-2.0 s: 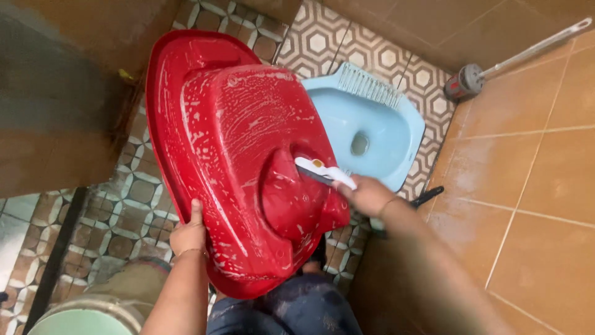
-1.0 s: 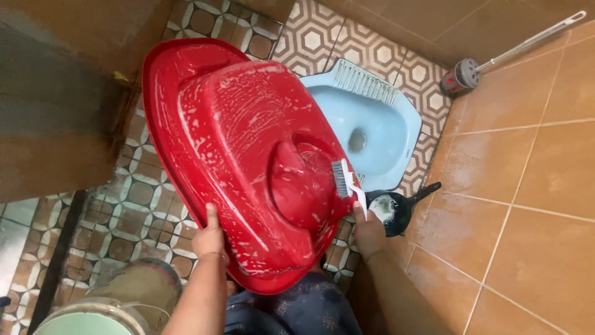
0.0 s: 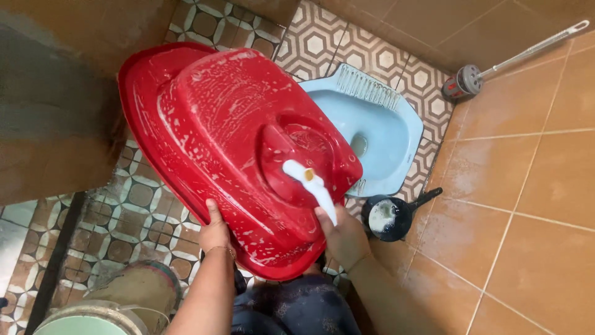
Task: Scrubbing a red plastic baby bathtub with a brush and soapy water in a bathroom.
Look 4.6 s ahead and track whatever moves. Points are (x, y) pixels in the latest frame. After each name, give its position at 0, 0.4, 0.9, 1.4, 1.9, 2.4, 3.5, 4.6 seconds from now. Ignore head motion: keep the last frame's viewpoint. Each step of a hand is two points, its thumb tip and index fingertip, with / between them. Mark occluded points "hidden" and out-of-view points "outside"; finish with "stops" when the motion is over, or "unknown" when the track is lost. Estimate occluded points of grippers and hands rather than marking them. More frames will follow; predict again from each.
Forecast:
red plastic baby bathtub: (242, 158) (243, 162) (241, 163) (247, 163) (234, 154) (241, 160) (122, 161) (154, 234)
white scrub brush: (312, 185) (294, 182) (301, 160) (314, 200) (307, 129) (295, 114) (383, 194) (260, 125)
black water dipper: (390, 217) (390, 217) (390, 217) (390, 217) (390, 217) (390, 217) (390, 217) (213, 182)
left hand: (208, 199)/(218, 219) (208, 203)/(217, 221) (212, 205)/(220, 227) (210, 205)/(222, 223) (205, 195)/(215, 211) (210, 199)/(216, 214) (141, 228)/(118, 222) (116, 209)/(116, 201)
right hand: (325, 209)/(328, 213) (302, 202)/(315, 204) (302, 175)/(324, 183) (330, 217)/(337, 224) (319, 138)/(328, 144) (310, 131)/(319, 137) (397, 222)/(400, 213) (260, 151)/(257, 138)

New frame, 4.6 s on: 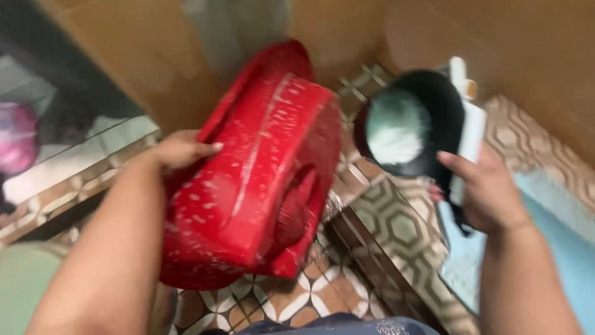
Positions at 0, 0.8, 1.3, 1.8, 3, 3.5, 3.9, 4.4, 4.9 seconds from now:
red plastic baby bathtub: (256, 177) (192, 204) (45, 314) (45, 314) (186, 283) (260, 209) (261, 212) (255, 186) (258, 179)
white scrub brush: (468, 121) (224, 76) (233, 67) (288, 30) (290, 147) (324, 166) (308, 186) (290, 173) (253, 176)
black water dipper: (411, 126) (128, 95) (22, 112) outside (37, 304) stops
left hand: (220, 147)/(222, 146) (204, 145)/(196, 124) (199, 105)/(216, 111) outside (231, 207)/(199, 160) (199, 197)/(186, 183) (221, 211)/(204, 195) (198, 208)/(196, 208) (200, 209)/(207, 213)
right hand: (443, 157)/(442, 142) (270, 131)/(269, 116) (207, 143)/(204, 107) (283, 94)/(291, 84) (310, 161)/(313, 140) (335, 175)/(339, 159) (317, 194)/(318, 186) (304, 176)/(310, 167) (271, 180)/(279, 176)

